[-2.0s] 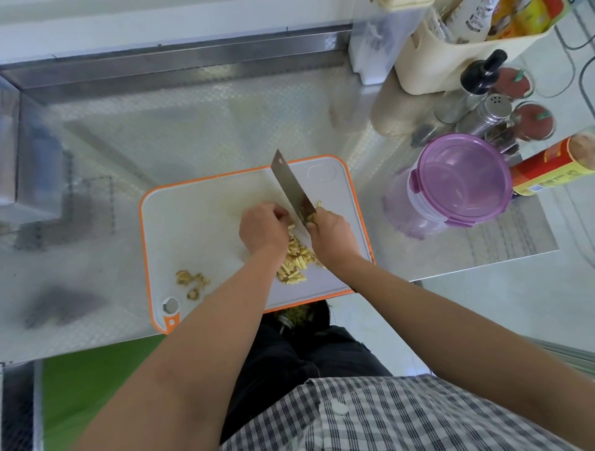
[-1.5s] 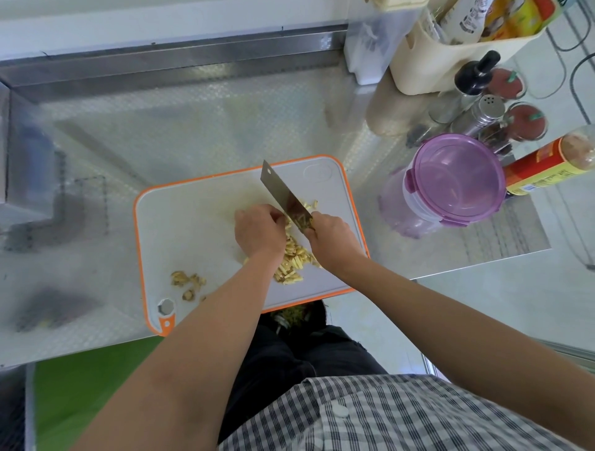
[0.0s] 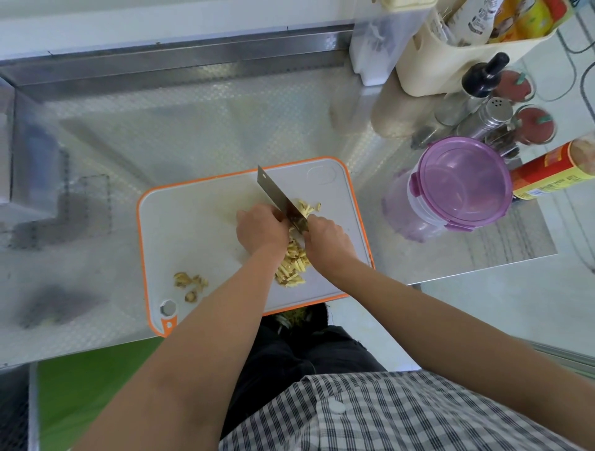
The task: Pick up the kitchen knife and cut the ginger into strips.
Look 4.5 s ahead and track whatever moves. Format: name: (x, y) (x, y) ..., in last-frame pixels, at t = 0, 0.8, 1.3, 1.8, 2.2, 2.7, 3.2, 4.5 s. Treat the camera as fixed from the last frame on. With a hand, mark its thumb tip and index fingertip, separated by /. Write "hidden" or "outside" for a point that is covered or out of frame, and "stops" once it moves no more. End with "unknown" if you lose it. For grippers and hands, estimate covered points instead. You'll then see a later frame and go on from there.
cleaver with black handle: (288, 205) (313, 204) (288, 214) (260, 246) (247, 259) (244, 248) (311, 219) (332, 190)
pile of ginger strips: (293, 258) (293, 268) (264, 342) (264, 342) (264, 342) (264, 342) (264, 342) (289, 276)
left hand: (281, 213)/(281, 213) (274, 221)/(276, 221) (284, 208)/(296, 238) (242, 241)/(259, 256) (228, 253)/(241, 273) (220, 243)/(236, 262) (301, 245)/(304, 217) (272, 248)/(258, 221)
right hand: (313, 232)/(311, 233) (339, 229)/(332, 228) (325, 242)/(314, 221) (267, 267)/(249, 238) (266, 259)/(260, 233) (252, 294)/(267, 229) (332, 252)/(322, 254) (339, 230)/(334, 205)

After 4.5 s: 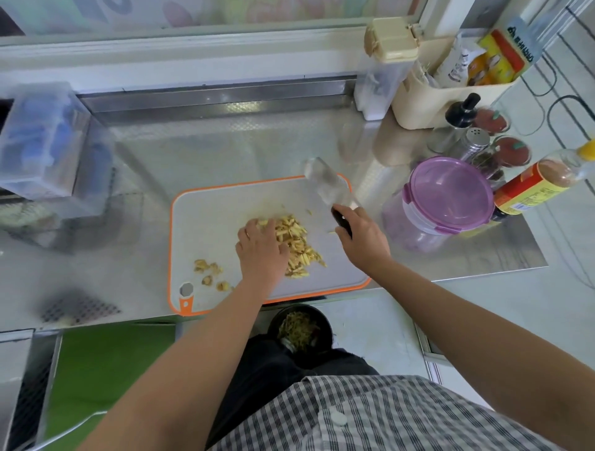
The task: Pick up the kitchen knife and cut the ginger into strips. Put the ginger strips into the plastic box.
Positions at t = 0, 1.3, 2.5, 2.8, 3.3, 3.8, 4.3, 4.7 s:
cleaver with black handle: (335, 192) (308, 237) (269, 248) (296, 206) (308, 214) (306, 222) (307, 212) (330, 201)
left hand: (281, 241)/(271, 218) (278, 252)/(269, 231) (237, 270)/(238, 260) (246, 259)/(248, 245) (248, 238)/(238, 215) (253, 229)/(261, 224) (257, 239)/(249, 208) (275, 231)/(274, 217)
right hand: (340, 226)/(337, 205) (330, 261)/(327, 248) (288, 269)/(291, 265) (316, 235)/(314, 227) (342, 224)/(330, 214) (339, 225)/(319, 218) (338, 229)/(327, 218) (350, 231)/(336, 213)

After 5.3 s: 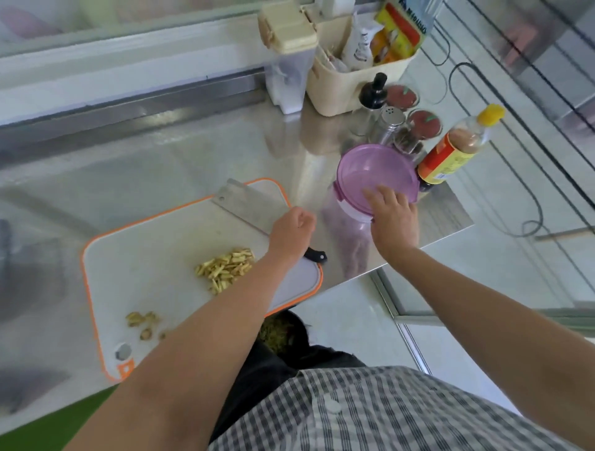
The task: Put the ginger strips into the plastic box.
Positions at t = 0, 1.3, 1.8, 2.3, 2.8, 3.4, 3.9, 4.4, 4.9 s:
clear round plastic box: (372, 191) (357, 229) (358, 229) (358, 233) (365, 236) (360, 244) (367, 222) (361, 221) (342, 204)
purple round lid: (377, 179) (361, 224) (363, 224) (362, 230) (369, 234) (364, 243) (372, 217) (375, 210) (432, 189)
left hand: (314, 215)/(312, 228) (325, 216)/(322, 220) (348, 241)/(335, 246) (336, 223)/(321, 245) (355, 230)/(332, 243) (347, 222)/(318, 219) (348, 224)/(339, 238) (323, 204)/(338, 215) (323, 225)/(310, 212)
right hand: (384, 221)/(371, 190) (393, 222)/(399, 227) (398, 234)/(395, 253) (393, 219)/(393, 223) (399, 221)/(403, 231) (387, 215)/(396, 224) (404, 211)/(414, 220) (360, 247)/(360, 217) (461, 198)/(448, 190)

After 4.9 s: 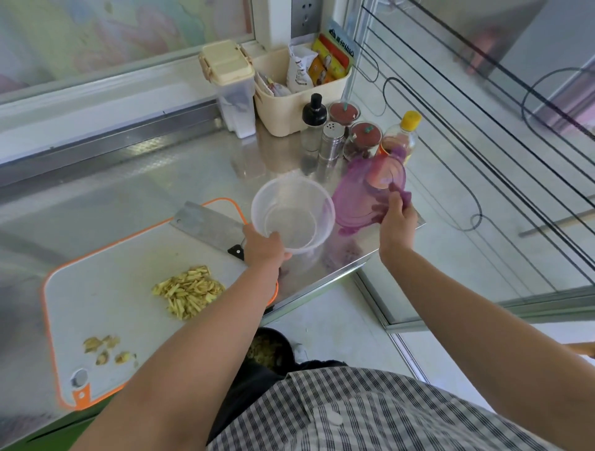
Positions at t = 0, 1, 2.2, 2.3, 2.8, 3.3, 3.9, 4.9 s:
pile of ginger strips: (189, 291) (189, 291) (189, 291) (189, 291) (189, 291) (189, 291) (189, 291) (202, 327)
clear round plastic box: (293, 215) (222, 286) (210, 405) (212, 404) (216, 401) (226, 403) (239, 392) (237, 390)
purple round lid: (369, 192) (335, 222) stops
white cutting board with orange rim: (158, 299) (158, 299) (160, 291) (159, 292) (164, 294) (170, 317) stops
left hand: (271, 236)/(260, 226) (170, 301)/(174, 302) (169, 407)/(176, 401) (171, 406)/(179, 401) (179, 401)/(187, 396) (190, 409)/(193, 408) (200, 403)/(206, 393) (190, 401)/(200, 382)
right hand: (392, 198)/(382, 192) (255, 263)/(254, 264) (222, 324)/(221, 337) (224, 326)/(221, 338) (212, 333)/(210, 345) (221, 359)/(218, 366) (239, 339)/(227, 311) (221, 330)/(206, 301)

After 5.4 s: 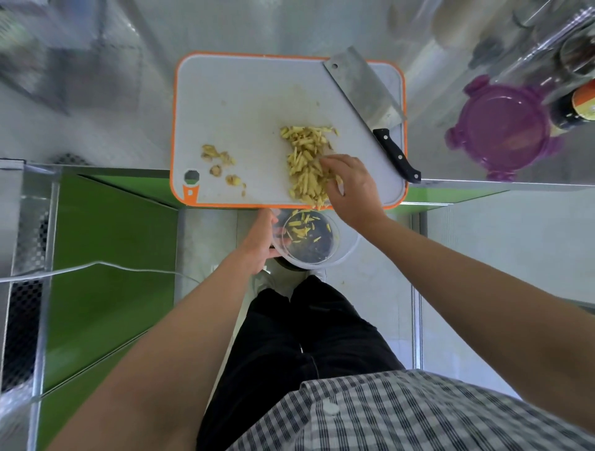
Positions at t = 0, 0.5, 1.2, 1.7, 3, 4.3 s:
pile of ginger strips: (308, 165) (302, 186) (298, 185) (293, 196) (293, 223) (298, 230)
clear round plastic box: (313, 234) (310, 236) (309, 233) (307, 234) (301, 235) (302, 234)
left hand: (275, 218)/(286, 215) (275, 217)/(283, 216) (268, 214)/(276, 215) (269, 217)/(279, 218) (266, 217)/(275, 219) (264, 214)/(273, 217)
right hand: (334, 180)/(323, 162) (332, 209)/(316, 208) (322, 170)/(312, 146) (319, 193)/(305, 190) (311, 204)/(291, 204) (320, 195)/(313, 168)

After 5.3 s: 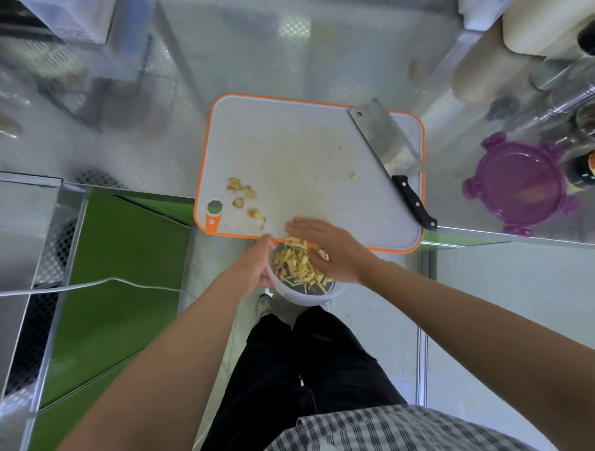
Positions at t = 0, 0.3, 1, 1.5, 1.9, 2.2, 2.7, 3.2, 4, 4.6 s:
pile of ginger strips: (299, 265) (300, 268) (327, 268) (320, 268) (319, 268) (316, 270) (311, 318) (378, 237) (469, 151) (465, 148)
clear round plastic box: (306, 271) (304, 271) (329, 273) (324, 272) (323, 273) (321, 275) (316, 319) (374, 232) (472, 140) (471, 139)
purple round lid: (519, 184) (519, 184) (519, 184) (519, 184) (519, 184) (519, 184) (519, 184) (519, 184) (532, 183) outside
left hand: (274, 247)/(282, 250) (273, 245)/(281, 249) (295, 252)/(302, 252) (295, 253)/(300, 253) (294, 254)/(298, 255) (292, 256)/(295, 256) (290, 283)/(292, 289) (315, 201)/(327, 211) (431, 155)/(426, 144) (443, 152)/(425, 142)
right hand: (312, 250)/(289, 229) (313, 261)/(285, 243) (359, 218)/(345, 196) (351, 271)/(326, 252) (343, 265)/(323, 246) (342, 268)/(324, 258) (353, 301)/(363, 293) (433, 252)/(424, 240) (502, 216)/(505, 203) outside

